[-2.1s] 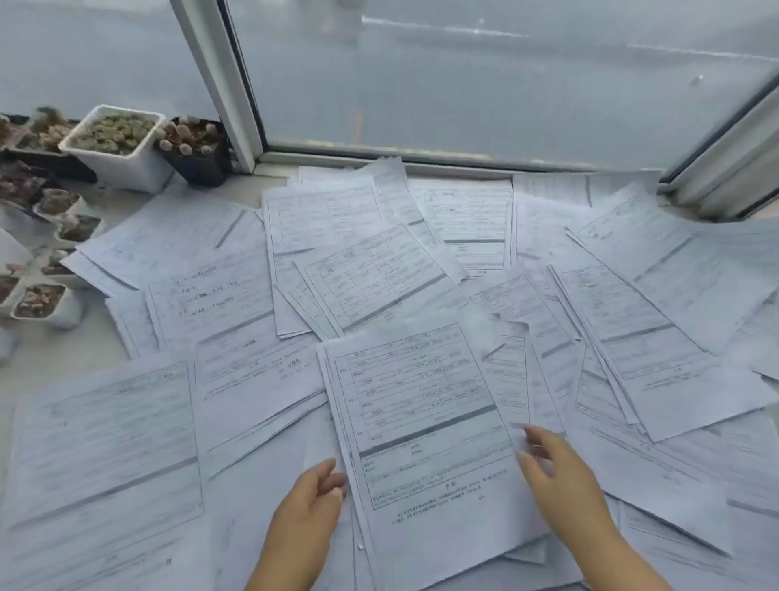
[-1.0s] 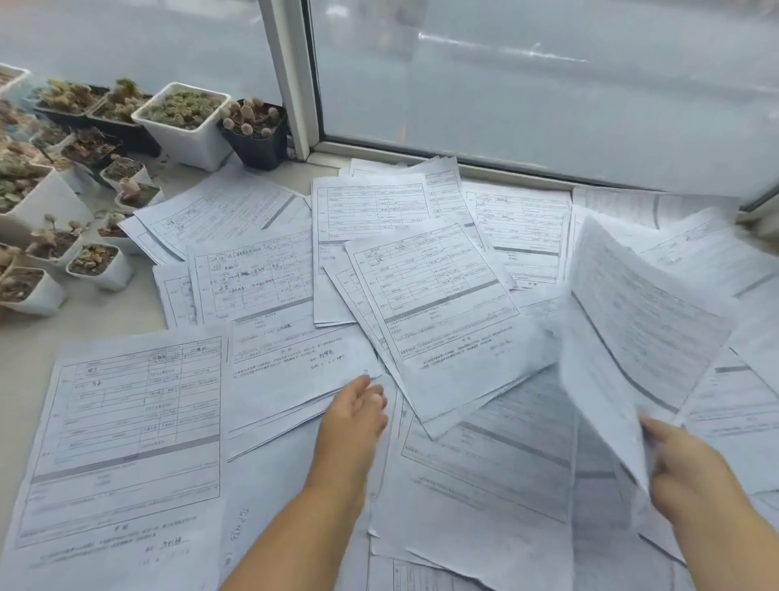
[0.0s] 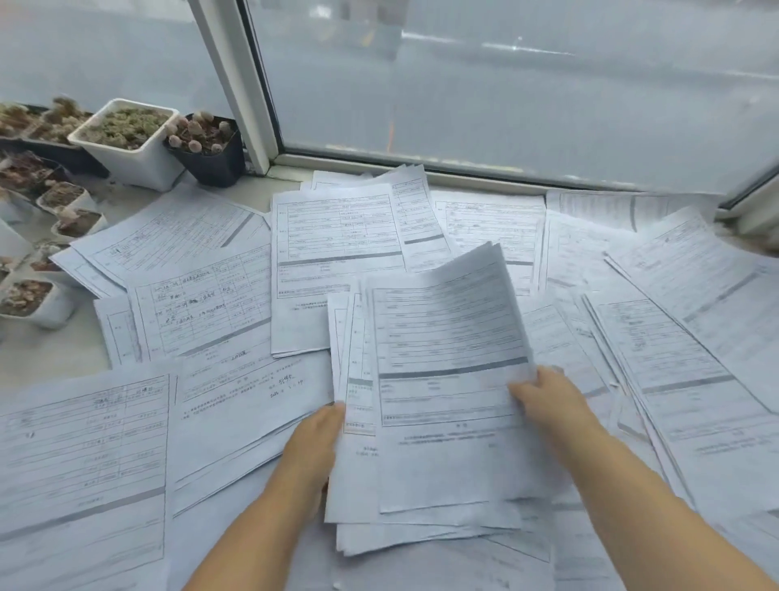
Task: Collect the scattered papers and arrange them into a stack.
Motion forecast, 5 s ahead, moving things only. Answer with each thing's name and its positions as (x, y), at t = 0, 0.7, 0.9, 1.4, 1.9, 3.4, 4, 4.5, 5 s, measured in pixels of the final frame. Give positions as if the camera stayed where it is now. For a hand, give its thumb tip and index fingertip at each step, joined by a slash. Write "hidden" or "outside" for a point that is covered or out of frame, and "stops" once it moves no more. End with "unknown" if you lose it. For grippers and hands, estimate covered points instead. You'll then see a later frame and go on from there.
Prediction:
stack of printed forms: (448, 390) (581, 512) (561, 508) (513, 477) (456, 481) (566, 357) (559, 508) (589, 511) (431, 542)
left hand: (354, 405)/(369, 412) (432, 492)/(431, 461) (360, 484)/(342, 442) (349, 540)/(381, 505) (382, 515)/(375, 475) (410, 437)/(384, 397) (457, 556)/(455, 545) (462, 528)/(463, 492) (366, 547)/(366, 530)
right hand: (513, 389)/(506, 389) (639, 557)/(634, 541) (625, 546)/(617, 522) (576, 472)/(563, 458) (512, 480)/(497, 462) (637, 389)/(631, 407) (632, 501)/(622, 500) (634, 502)/(629, 495) (488, 515)/(483, 505)

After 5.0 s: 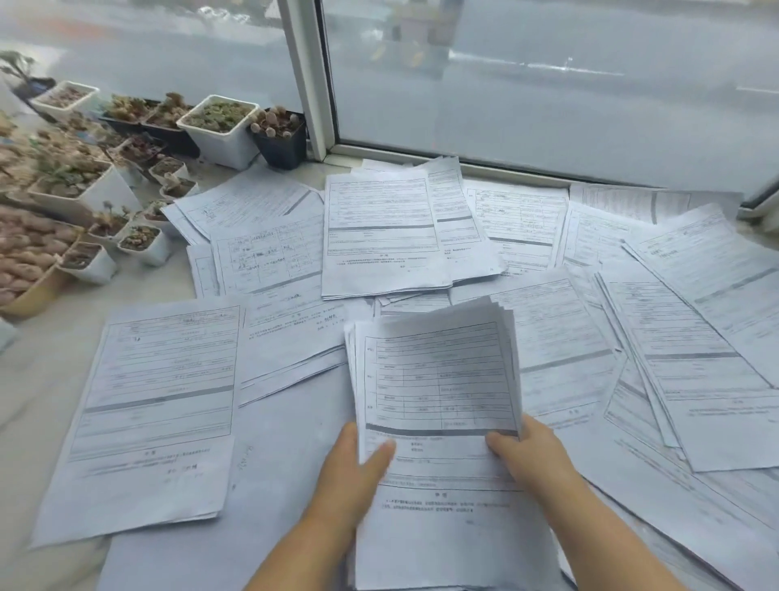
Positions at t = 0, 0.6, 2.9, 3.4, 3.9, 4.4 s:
stack of printed forms: (441, 445) (243, 424) (590, 487) (391, 501) (333, 485) (534, 448)
printed forms with gray band: (152, 414) (152, 414) (409, 524) (276, 507) hidden hidden
left hand: (387, 439)/(388, 429) (178, 428)/(170, 404) (308, 504)/(315, 465) (288, 421)/(304, 403) (311, 358)/(329, 363) (279, 482)/(281, 450)
right hand: (491, 434)/(487, 423) (298, 423)/(287, 407) (560, 496)/(543, 503) (453, 474)/(449, 422) (390, 455)/(392, 464) (592, 462)/(612, 414)

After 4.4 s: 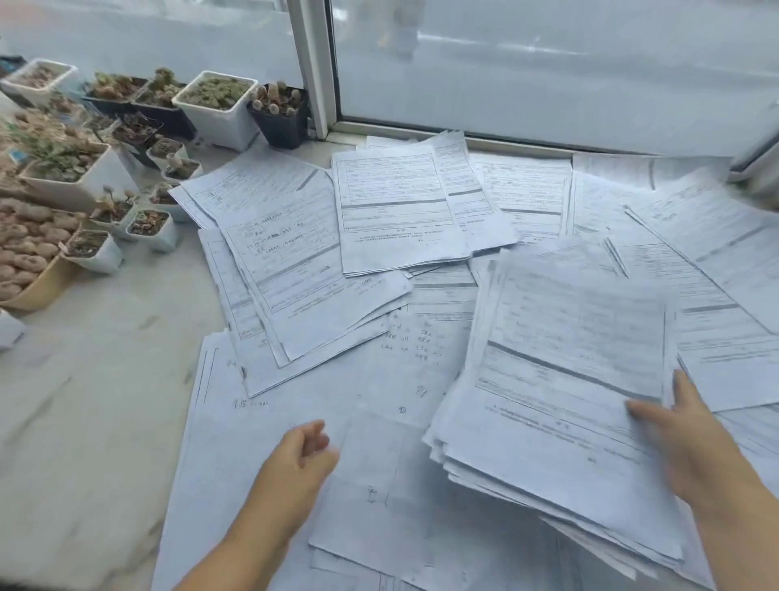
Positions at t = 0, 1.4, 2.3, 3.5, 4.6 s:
stack of printed forms: (566, 402) (418, 463) (113, 372) (217, 500) (184, 482)
printed form sheet: hidden (566, 573) (395, 544) (293, 463) (175, 486)
mostly blank sheets with notes: (250, 457) (250, 457) (250, 457) (250, 457) (331, 476)
left hand: (331, 452)/(327, 422) (368, 488)/(368, 468) (57, 450)/(81, 432) (170, 453)/(231, 455) (117, 522)/(145, 493)
right hand: (625, 408)/(638, 364) (544, 523)/(540, 498) (423, 512)/(420, 446) (354, 449)/(349, 463) (388, 476)/(373, 458)

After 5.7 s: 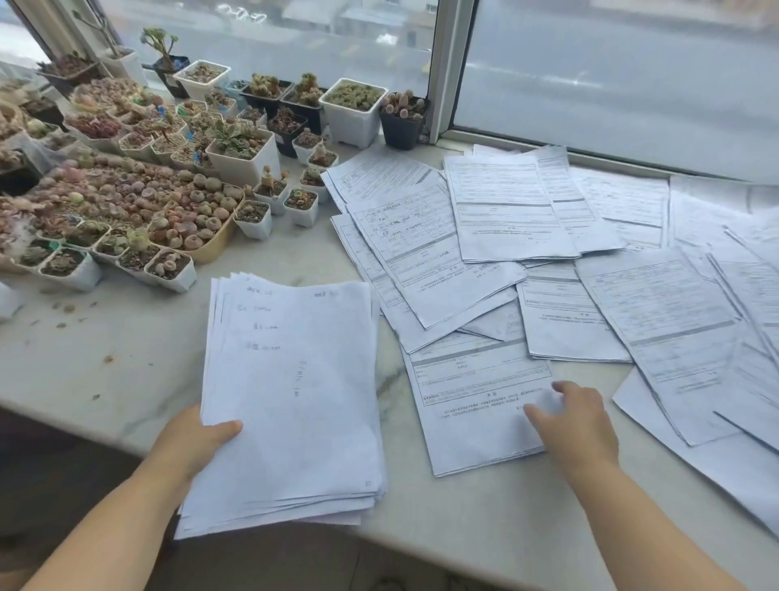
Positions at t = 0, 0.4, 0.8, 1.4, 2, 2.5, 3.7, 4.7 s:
stack of printed forms: (290, 402) (217, 405) stops
mostly blank sheets with notes: (290, 402) (296, 381) hidden hidden hidden hidden hidden hidden
bundle of printed forms: (475, 396) (473, 394) (473, 390) (437, 419) (453, 421) (453, 425) (331, 379) (426, 383)
forms with dark handwriting: (420, 250) (420, 250) (420, 250) (420, 250) (427, 260) (465, 411) (332, 378) hidden
signed printed forms: hidden hidden hidden hidden hidden (452, 275) (447, 244) (433, 376)
left hand: (240, 430)/(239, 416) (281, 403)/(258, 355) (431, 407)/(439, 407) (390, 442)/(404, 422) (424, 448)/(419, 435) (429, 454)/(427, 440) (284, 410)/(290, 395) (386, 398)/(382, 385)
right hand: (527, 406)/(553, 388) (535, 412)/(553, 417) (538, 444)/(521, 420) (482, 321)/(476, 262) (474, 307)/(449, 294) (494, 555)/(496, 532) (491, 289)/(476, 289) (548, 365)/(577, 310)

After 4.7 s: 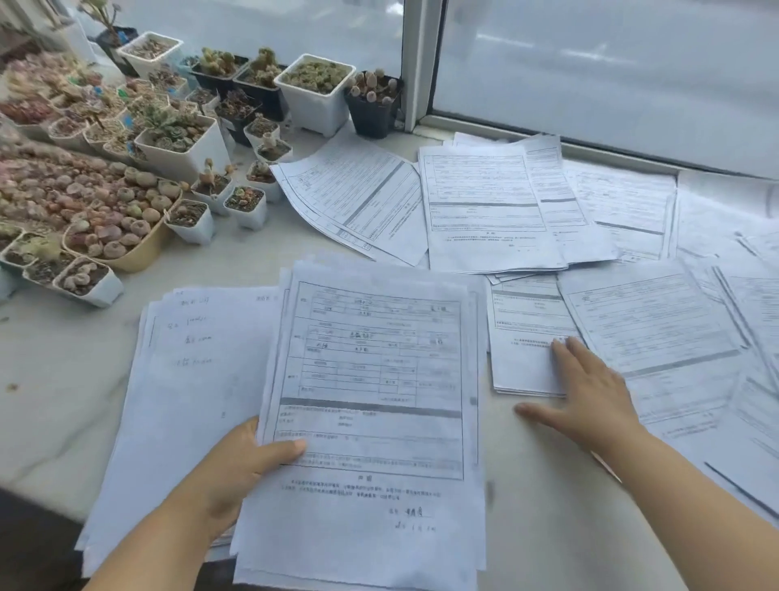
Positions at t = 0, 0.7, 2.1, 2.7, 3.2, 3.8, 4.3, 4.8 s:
bundle of printed forms: (371, 420) (407, 445) (368, 364) (369, 364) (381, 370) (375, 367) (390, 367) (456, 239)
thin batch of printed forms: (529, 335) (519, 341) (382, 305) hidden hidden hidden hidden hidden
overlapping printed forms: (489, 207) (489, 207) (489, 207) (484, 196) (448, 214) (359, 335) (376, 331) hidden
left hand: (307, 453)/(314, 427) (367, 458)/(373, 446) (358, 336)/(344, 334) (348, 345)/(344, 344) (350, 355)/(349, 340) (304, 319)/(333, 329) (346, 350)/(344, 334) (359, 269)/(342, 234)
right hand: (515, 401)/(555, 334) (534, 431)/(500, 383) (502, 278)/(496, 231) (537, 247)/(510, 225) (492, 284)/(477, 236) (437, 318)/(455, 294) (432, 293)/(457, 270) (507, 252)/(495, 227)

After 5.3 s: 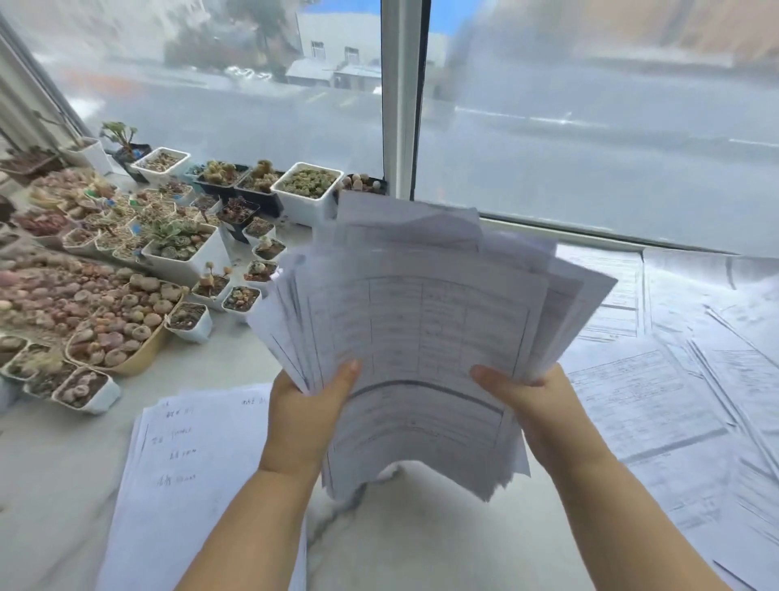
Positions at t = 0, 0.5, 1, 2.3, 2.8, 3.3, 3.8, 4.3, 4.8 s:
bundle of printed forms: (426, 347) (441, 376) (444, 392) (241, 487) stops
slightly curled printed forms: (348, 268) (348, 268) (348, 268) (348, 268) (364, 275) (359, 271) (439, 356) (441, 386) (471, 420)
small pile of filled-in forms: (476, 325) (476, 325) (476, 325) (476, 325) (476, 325) (476, 325) (476, 325) (445, 392) (474, 428)
left hand: (357, 362)/(347, 342) (395, 386)/(374, 329) (400, 409)/(390, 400) (273, 410)/(272, 381) (310, 291)/(308, 286) (309, 272)/(299, 261) (398, 293)/(405, 287) (408, 379)/(405, 363) (424, 413)/(402, 371)
right hand: (468, 374)/(467, 337) (526, 392)/(530, 331) (512, 413)/(509, 371) (413, 385)/(411, 379) (427, 399)/(436, 360) (441, 378)/(432, 355) (522, 369)/(525, 357) (502, 384)/(505, 374) (599, 459)/(653, 421)

